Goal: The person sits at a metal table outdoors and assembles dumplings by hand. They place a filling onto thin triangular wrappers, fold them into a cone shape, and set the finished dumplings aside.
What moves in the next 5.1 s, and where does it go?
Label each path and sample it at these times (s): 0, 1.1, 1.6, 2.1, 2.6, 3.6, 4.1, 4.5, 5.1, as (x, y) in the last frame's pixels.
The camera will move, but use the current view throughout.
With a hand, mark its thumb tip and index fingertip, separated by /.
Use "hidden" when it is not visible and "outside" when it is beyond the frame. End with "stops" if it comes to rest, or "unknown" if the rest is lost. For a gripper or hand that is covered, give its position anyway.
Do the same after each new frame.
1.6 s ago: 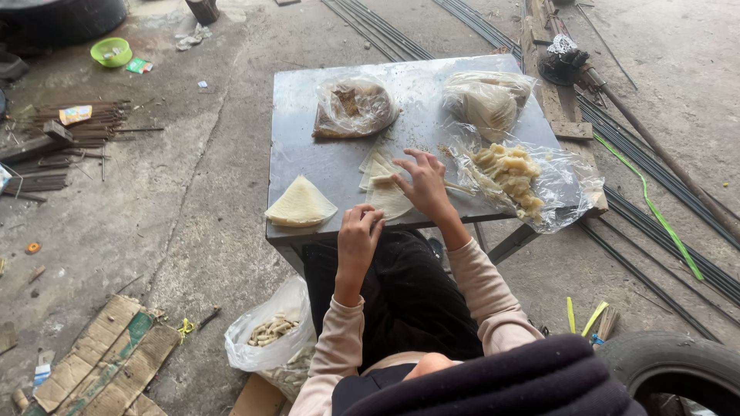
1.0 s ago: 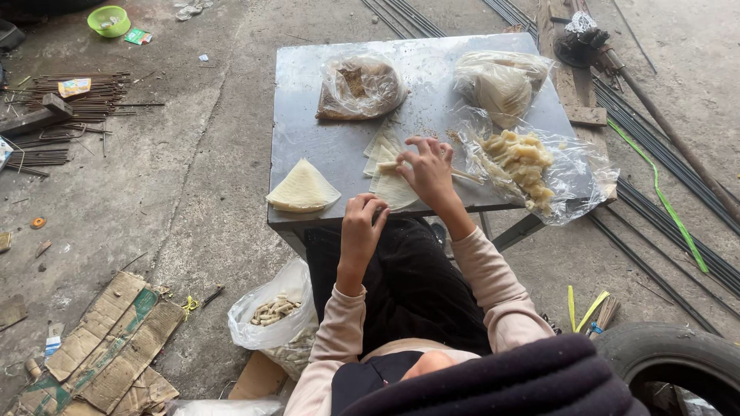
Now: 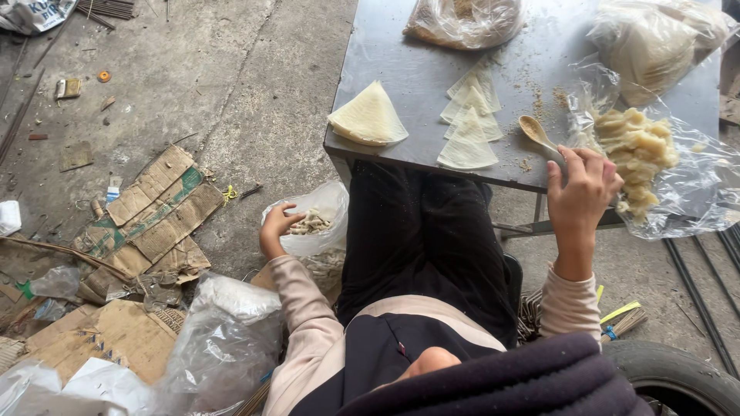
small wooden spoon: (543, 140) hidden hidden hidden (512, 78) (548, 147) (541, 158) stops
thin pale dumpling wrapper: (467, 151) (467, 151) (467, 151) (467, 151) (467, 151) (482, 165) stops
left hand: (306, 214)/(297, 203) (457, 172)/(455, 163) (465, 175)/(460, 165) (464, 181)/(458, 168) (461, 179)/(460, 170) (461, 166)/(455, 162) (463, 171)/(458, 166) (465, 185)/(473, 174) (469, 185)/(469, 178)
right hand: (551, 167)/(562, 153) (498, 3)/(499, 4) (506, 25)/(491, 25) (525, 17)/(509, 13) (538, 82)/(520, 77) (556, 158)/(554, 149) (497, 183)/(505, 172) (483, 188)/(490, 169) (473, 196)/(477, 182)

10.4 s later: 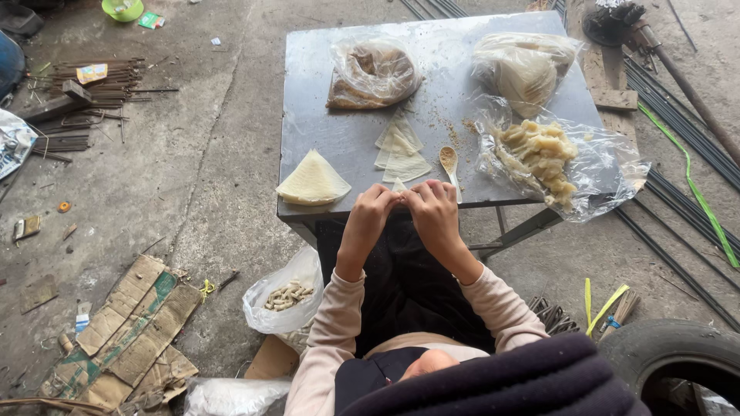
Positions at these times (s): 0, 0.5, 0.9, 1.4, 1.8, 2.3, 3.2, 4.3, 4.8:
thin pale dumpling wrapper: (407, 168) (407, 168) (407, 168) (407, 168) (407, 168) (407, 168) (407, 168) (394, 165) (395, 177)
left hand: (399, 200)/(399, 197) (397, 195)/(397, 188) (396, 196)/(393, 189) (398, 196)/(397, 187) (396, 194)/(395, 182) (400, 194)/(399, 180) (283, 282)/(276, 281) (379, 178)/(376, 176) (378, 192)/(375, 189)
right hand: (404, 198)/(405, 193) (402, 196)/(402, 188) (401, 193)/(402, 186) (404, 196)/(406, 189) (411, 190)/(405, 183) (407, 194)/(408, 176) (452, 202)/(465, 188) (393, 54)/(386, 51) (379, 84)/(367, 85)

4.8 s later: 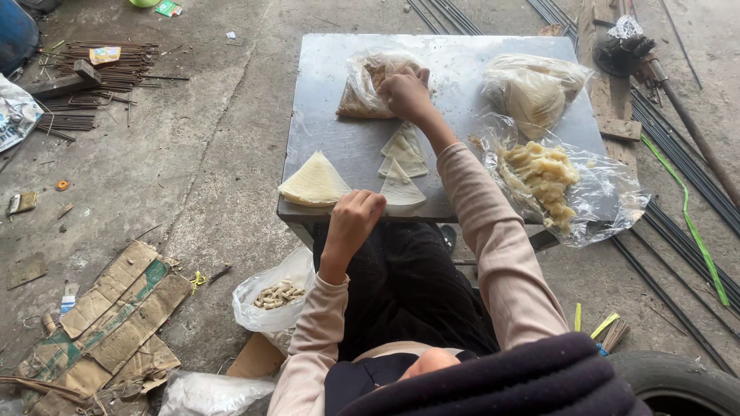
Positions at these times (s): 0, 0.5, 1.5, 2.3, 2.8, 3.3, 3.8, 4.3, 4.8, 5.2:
small wooden spoon: hidden hidden (412, 194) (442, 183) stops
left hand: (383, 204)/(380, 201) (378, 210)/(377, 205) (380, 210)/(377, 207) (388, 212)/(390, 197) (389, 218)/(393, 209) (389, 200)/(388, 192) (390, 197)/(390, 191) (391, 193)/(389, 188) (389, 191)/(388, 183) (391, 194)/(385, 190)
right hand: (390, 95)/(379, 94) (411, 84)/(394, 87) (432, 195)/(421, 187) (460, 183)/(455, 179) (413, 218)/(409, 204) (396, 198)/(399, 196) (399, 194)/(402, 192) (401, 195)/(398, 185) (396, 191)/(395, 184) (397, 197)/(397, 187)

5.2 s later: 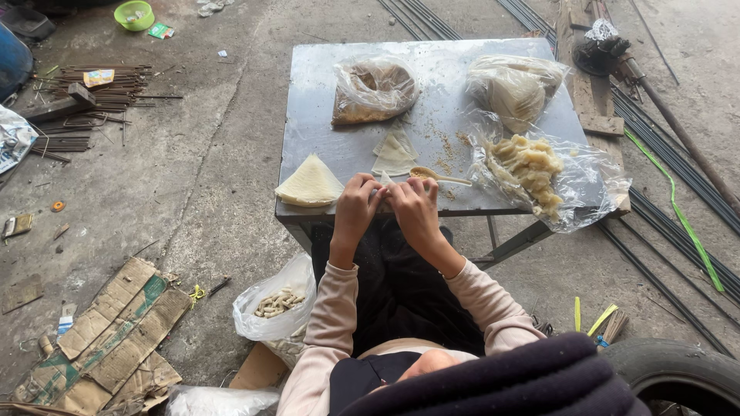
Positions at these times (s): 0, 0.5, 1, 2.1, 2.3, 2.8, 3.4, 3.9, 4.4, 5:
small wooden spoon: (435, 176) (435, 176) (435, 176) (435, 176) (435, 176) (435, 176) (433, 181) (445, 128) hidden hidden
clear plastic bag of brown filling: (375, 92) (375, 92) (375, 92) (375, 92) (375, 92) (375, 92) (375, 92) (375, 92) (375, 92) (367, 120)
thin pale dumpling wrapper: (385, 183) (387, 180) (385, 182) (385, 181) (358, 208) hidden hidden hidden hidden hidden
thin pale dumpling wrapper: (394, 161) (394, 161) (394, 161) (394, 161) (394, 161) (394, 161) (395, 163) (393, 180) (396, 184) (386, 180)
left hand: (384, 192)/(378, 189) (383, 190)/(380, 184) (382, 191)/(380, 181) (383, 186)/(377, 175) (352, 219)/(347, 209) (273, 297)/(272, 287) (384, 186)/(387, 170) (379, 192)/(377, 191) (379, 196)/(379, 191) (373, 184)/(370, 173)
right hand: (389, 195)/(389, 185) (394, 191)/(390, 184) (392, 186)/(389, 178) (416, 189)/(419, 171) (454, 198)/(457, 184) (471, 215)/(470, 204) (454, 190)/(461, 182) (469, 138)/(471, 138) (384, 101)/(374, 104) (386, 121)/(384, 123)

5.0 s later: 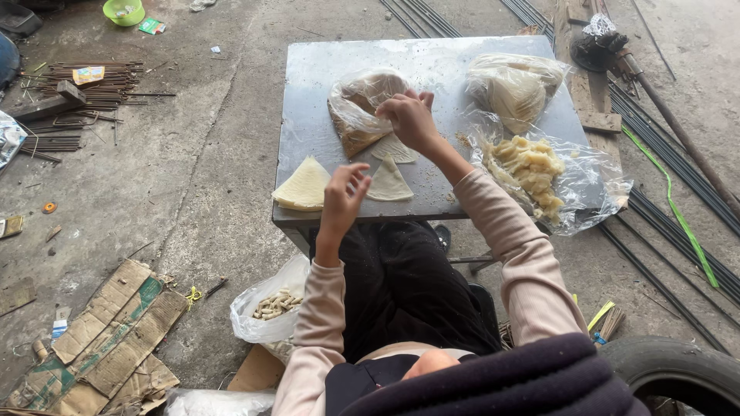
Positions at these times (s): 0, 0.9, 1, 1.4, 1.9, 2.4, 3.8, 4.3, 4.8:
small wooden spoon: hidden hidden hidden hidden hidden hidden (396, 153) (404, 185) (407, 182)
clear plastic bag of brown filling: (364, 112) (378, 94) (383, 89) (374, 100) (361, 64) (352, 89) (353, 98) stops
left hand: (371, 178)/(368, 167) (368, 14)/(363, 13) (387, 9)/(382, 11) (344, 94)/(315, 98) (312, 40)/(326, 41) (335, 94)/(319, 92) (374, 195)/(369, 196) (380, 213)/(377, 210) (380, 213)/(380, 202)
right hand: (383, 111)/(382, 113) (398, 96)/(395, 88) (405, 89)/(402, 82) (417, 88)/(412, 80) (409, 95)/(401, 82) (384, 102)/(378, 90) (433, 143)/(417, 142) (432, 179)/(421, 177) (437, 182)/(425, 179)

